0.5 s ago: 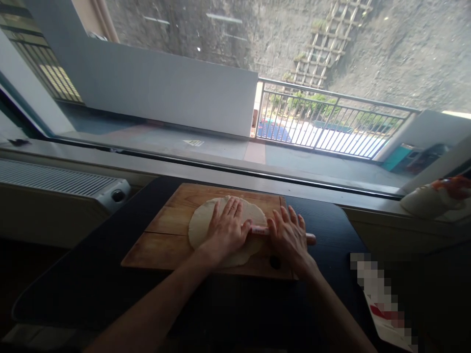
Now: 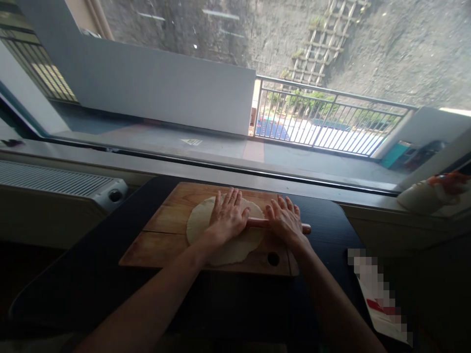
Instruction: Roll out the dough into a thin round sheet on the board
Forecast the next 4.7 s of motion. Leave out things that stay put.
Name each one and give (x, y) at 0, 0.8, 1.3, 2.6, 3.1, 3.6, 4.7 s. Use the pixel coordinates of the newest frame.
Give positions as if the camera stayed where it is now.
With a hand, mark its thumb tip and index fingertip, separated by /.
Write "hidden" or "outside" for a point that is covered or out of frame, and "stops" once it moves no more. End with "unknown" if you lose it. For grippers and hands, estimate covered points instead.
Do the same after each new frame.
wooden rolling pin with red label: (263, 224) (266, 243) (266, 238) hidden (264, 236) (262, 223) (262, 228)
left hand: (249, 209)/(242, 194) (246, 241)/(242, 218) (247, 232)/(243, 211) (214, 208)/(214, 206) (226, 194)/(229, 191) (243, 197)/(238, 188) (243, 209)/(237, 195)
right hand: (269, 208)/(272, 202) (270, 244)/(272, 226) (270, 234)/(273, 218) unknown

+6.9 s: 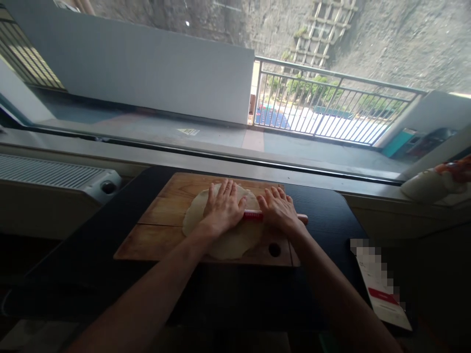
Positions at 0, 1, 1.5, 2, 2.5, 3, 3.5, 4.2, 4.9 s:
wooden rolling pin with red label: (261, 216) (259, 211) (257, 185) (271, 198) (285, 211) (285, 214) (287, 215) (260, 228) (261, 218)
left hand: (245, 197)/(236, 184) (242, 192)/(234, 179) (206, 192)/(198, 199) (225, 178)/(223, 179) (255, 214)/(247, 197) (222, 200)/(212, 195) (209, 195)/(209, 190) (241, 197)/(239, 185) (241, 190)/(237, 183)
right hand: (260, 197)/(266, 189) (258, 195)/(264, 184) (257, 200)/(257, 195) unknown

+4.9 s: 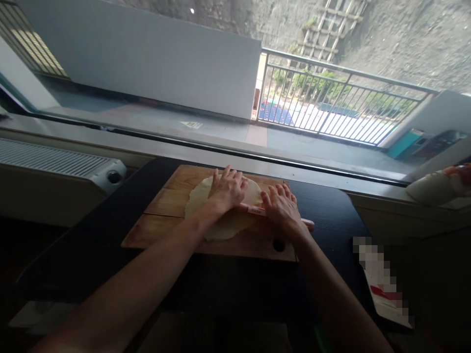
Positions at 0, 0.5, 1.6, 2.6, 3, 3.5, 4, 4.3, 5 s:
round sheet of pale dough: (223, 208) (223, 208) (223, 208) (223, 208) (223, 208) (222, 206) (218, 210) (217, 210) (213, 207)
wooden rolling pin with red label: (266, 213) (265, 209) (265, 205) (264, 210) (262, 217) (256, 179) (265, 195) (284, 239) (270, 231)
left hand: (247, 185)/(243, 177) (247, 182)/(242, 180) (248, 180)/(241, 177) (246, 189)/(241, 182) (223, 208)/(225, 204) (197, 205)/(185, 211) (200, 181)/(201, 179) (212, 199)/(214, 190) (200, 217)/(205, 204)
right hand: (263, 197)/(268, 190) (265, 190)/(268, 186) (267, 183)/(271, 178) (267, 194)/(269, 190) (272, 213)/(271, 203) (258, 194)/(258, 187) (261, 209)/(261, 202) (279, 244)/(285, 239) (229, 219)/(239, 201)

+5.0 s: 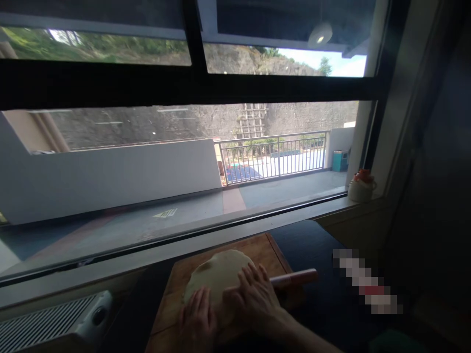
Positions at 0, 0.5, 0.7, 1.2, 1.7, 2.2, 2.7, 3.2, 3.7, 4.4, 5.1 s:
wooden rolling pin with red label: (271, 284) (267, 287) (265, 266) (266, 275) (267, 276) (264, 262) (263, 258) (261, 266) (261, 280) (258, 277) (256, 260)
left hand: (210, 308)/(210, 292) (212, 313)/(213, 295) (213, 313)/(213, 297) (210, 263)/(208, 265) (211, 258)/(209, 260) (196, 278)/(195, 274) (193, 285)/(193, 279) stops
right hand: (236, 291)/(239, 271) (235, 296)/(236, 275) (232, 257)/(236, 249) (232, 271)/(232, 268) (232, 271)/(233, 270) (232, 245)/(235, 237) (235, 238)/(239, 231) (229, 263)/(230, 262) (226, 289)/(225, 276) (222, 288)/(223, 272) (226, 253)/(230, 248)

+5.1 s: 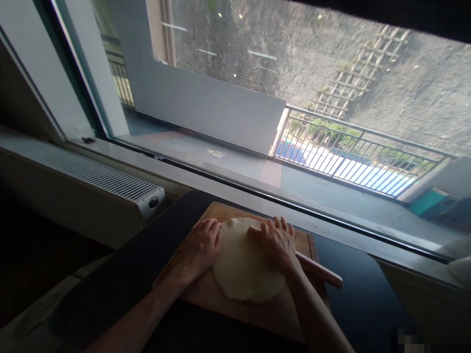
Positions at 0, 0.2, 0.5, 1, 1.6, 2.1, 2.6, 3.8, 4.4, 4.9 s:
wooden rolling pin with red label: (293, 256) (296, 249) (287, 263) (283, 274) (282, 268) (284, 253) (286, 241) (285, 268) (289, 278) (286, 297)
left hand: (221, 234)/(224, 227) (220, 234)/(224, 227) (220, 234)/(224, 226) (219, 234)/(225, 226) (219, 233)/(224, 226) (219, 234)/(224, 226) (220, 234)/(224, 226) (272, 237)/(267, 226) (272, 246)/(268, 231) (266, 268)/(265, 249)
right hand: (266, 226)/(267, 222) (264, 215)/(269, 213) (250, 245)/(255, 230) (239, 264)/(246, 241) (245, 255)/(251, 236) (255, 227)/(261, 219) (262, 211)/(266, 208) (308, 275)/(306, 259) (311, 289)/(311, 270) (312, 327)/(311, 296)

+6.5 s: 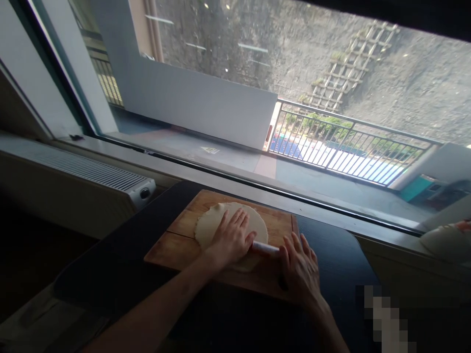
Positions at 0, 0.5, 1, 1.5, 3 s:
wooden rolling pin with red label: (266, 250) (268, 240) (270, 254) (270, 265) (265, 230)
left hand: (255, 234)/(251, 217) (259, 218)/(254, 206) (255, 241)/(254, 221) (254, 275)/(257, 245) (258, 219)/(253, 211)
right hand: (284, 251)/(286, 239) (285, 228)/(286, 223) (286, 256)/(291, 239) (288, 276)/(292, 251) (273, 220)/(276, 214)

